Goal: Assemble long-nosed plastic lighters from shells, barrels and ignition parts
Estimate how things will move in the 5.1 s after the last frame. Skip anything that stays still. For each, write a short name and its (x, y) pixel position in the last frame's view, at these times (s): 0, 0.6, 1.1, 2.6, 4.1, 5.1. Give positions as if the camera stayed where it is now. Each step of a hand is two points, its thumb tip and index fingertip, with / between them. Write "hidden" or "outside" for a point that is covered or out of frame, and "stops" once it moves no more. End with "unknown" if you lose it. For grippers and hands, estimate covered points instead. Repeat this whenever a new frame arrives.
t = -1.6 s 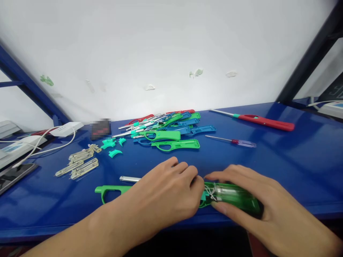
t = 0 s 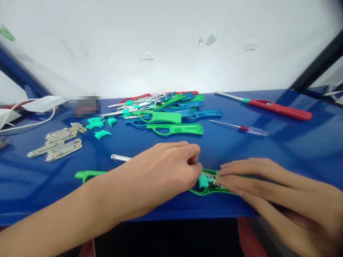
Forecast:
open green lighter body with barrel and teal trigger: (212, 181) (212, 182) (212, 181) (212, 181) (217, 187) (215, 182)
left hand: (182, 165)/(192, 179) (183, 167)/(194, 180) (181, 168)/(189, 179) (180, 172)/(187, 179) (172, 181)/(211, 183) (201, 166)/(196, 183)
right hand: (239, 192)/(220, 187) (255, 198)/(219, 191) (245, 203)/(218, 189) (246, 196)/(218, 187) (244, 191)/(221, 183) (256, 197)/(222, 184)

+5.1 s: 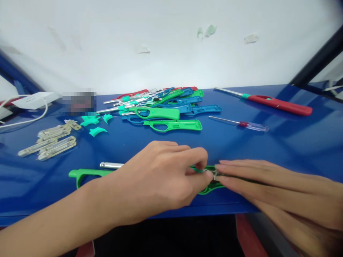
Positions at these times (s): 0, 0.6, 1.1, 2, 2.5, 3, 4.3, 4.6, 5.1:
left hand: (199, 163)/(194, 180) (198, 164)/(194, 180) (197, 164)/(197, 181) (194, 167)/(192, 181) (195, 166)/(193, 181) (194, 169)/(192, 182) (195, 165)/(193, 180) (201, 166)/(195, 180) (193, 164)/(191, 178)
right hand: (255, 193)/(220, 181) (245, 195)/(220, 182) (239, 186)/(219, 182) (242, 188)/(219, 181) (243, 187)/(220, 180) (244, 196)/(220, 178) (247, 194)/(221, 177) (241, 187)/(217, 175) (229, 186)/(217, 168)

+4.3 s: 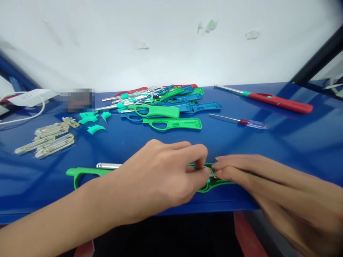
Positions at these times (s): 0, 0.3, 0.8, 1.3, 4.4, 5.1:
open green lighter body with barrel and teal trigger: (213, 178) (213, 177) (219, 175) (218, 174) stops
left hand: (195, 163)/(193, 178) (201, 164)/(194, 178) (193, 162)/(191, 176) (181, 156)/(192, 167) (137, 178)/(161, 168) (146, 164)/(169, 167)
right hand: (246, 192)/(221, 174) (241, 185)/(217, 172) (229, 184)/(217, 166) (226, 180)/(211, 161) (227, 180)/(218, 166) (227, 178)/(217, 166)

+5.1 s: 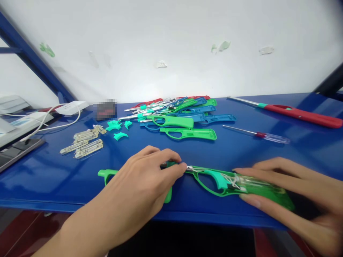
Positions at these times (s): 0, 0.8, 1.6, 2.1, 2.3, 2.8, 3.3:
left hand: (166, 170)/(187, 174) (166, 170)/(185, 178) (158, 165)/(181, 175) (164, 164)/(184, 175) (163, 165)/(185, 175) (177, 170)/(187, 177) (177, 168)/(185, 174)

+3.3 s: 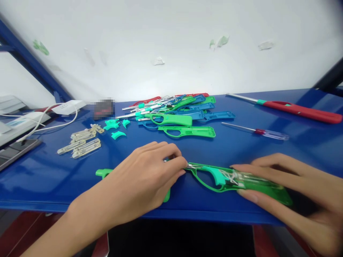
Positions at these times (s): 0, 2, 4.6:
open green lighter body with barrel and teal trigger: (232, 179) (242, 180) (242, 180)
green lighter cover shell: (106, 173) (221, 167) (284, 161)
left hand: (175, 167)/(184, 173) (195, 175)/(202, 162) (207, 144)/(221, 149)
right hand: (243, 191)/(231, 172) (284, 171)/(254, 152) (331, 176)/(292, 154)

